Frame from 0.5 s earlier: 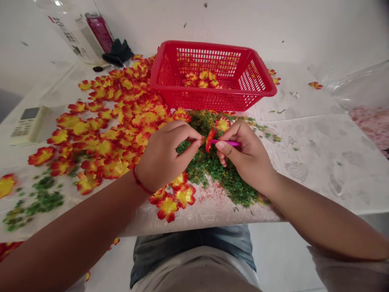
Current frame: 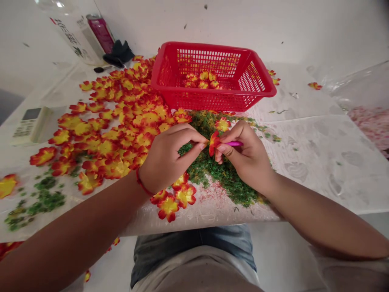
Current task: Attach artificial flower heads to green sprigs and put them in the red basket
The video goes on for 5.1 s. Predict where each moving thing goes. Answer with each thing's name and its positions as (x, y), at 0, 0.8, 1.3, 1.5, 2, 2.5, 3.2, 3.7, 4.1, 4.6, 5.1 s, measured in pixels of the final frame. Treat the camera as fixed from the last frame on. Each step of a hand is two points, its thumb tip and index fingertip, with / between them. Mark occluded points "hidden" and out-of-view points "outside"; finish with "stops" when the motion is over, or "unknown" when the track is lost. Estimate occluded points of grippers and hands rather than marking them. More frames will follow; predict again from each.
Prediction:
pink-handled needle tool: (230, 144) (232, 143) (253, 134) (252, 146) (262, 120) (247, 126) (254, 156) (248, 155) (245, 154) (249, 143) (245, 145)
red and yellow flower head: (213, 144) (215, 144) (190, 81) (194, 36) hidden hidden hidden hidden hidden hidden hidden
red and yellow flower head: hidden hidden (185, 111) (185, 111) (185, 111) (185, 111) (185, 111) (185, 111) (183, 114) (181, 116) (195, 127)
left hand: (202, 141)/(206, 147) (205, 143)/(207, 147) (186, 81)/(182, 87) (187, 47)/(184, 44) (203, 139)/(200, 143) (200, 144)/(199, 148) (215, 137)/(208, 135) (215, 141)/(207, 136) (214, 142)/(201, 132) (181, 122)/(184, 118) (192, 126)/(186, 130)
right hand: (215, 145)/(227, 146) (215, 146)/(226, 146) (249, 131)/(259, 139) (238, 140)/(248, 144) (259, 113)/(248, 120) (251, 119)/(242, 131) (237, 153)/(252, 153) (227, 151)/(237, 145) (222, 150)/(223, 145) (236, 131)/(237, 134) (231, 134)/(233, 138)

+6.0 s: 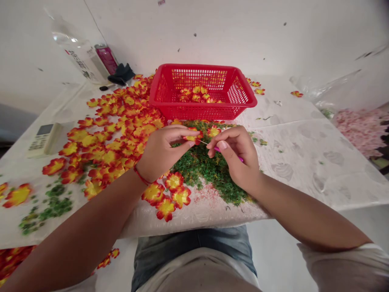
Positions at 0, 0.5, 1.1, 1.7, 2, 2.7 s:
pink-handled needle tool: (226, 153) (228, 151) (226, 144) (226, 146) (226, 147) (225, 150)
red and yellow flower head: (194, 137) (206, 150) (214, 146) (217, 150) (217, 150) (212, 150)
left hand: (196, 141)/(200, 134) (200, 150)/(211, 147) (189, 141)/(189, 130) (190, 140)/(188, 141) (194, 140)/(198, 137) (194, 142)/(201, 136)
right hand: (218, 145)/(218, 144) (213, 142)/(209, 135) (227, 130)/(223, 136) (225, 132)/(223, 138) (224, 134)/(222, 139) (216, 140)/(217, 143)

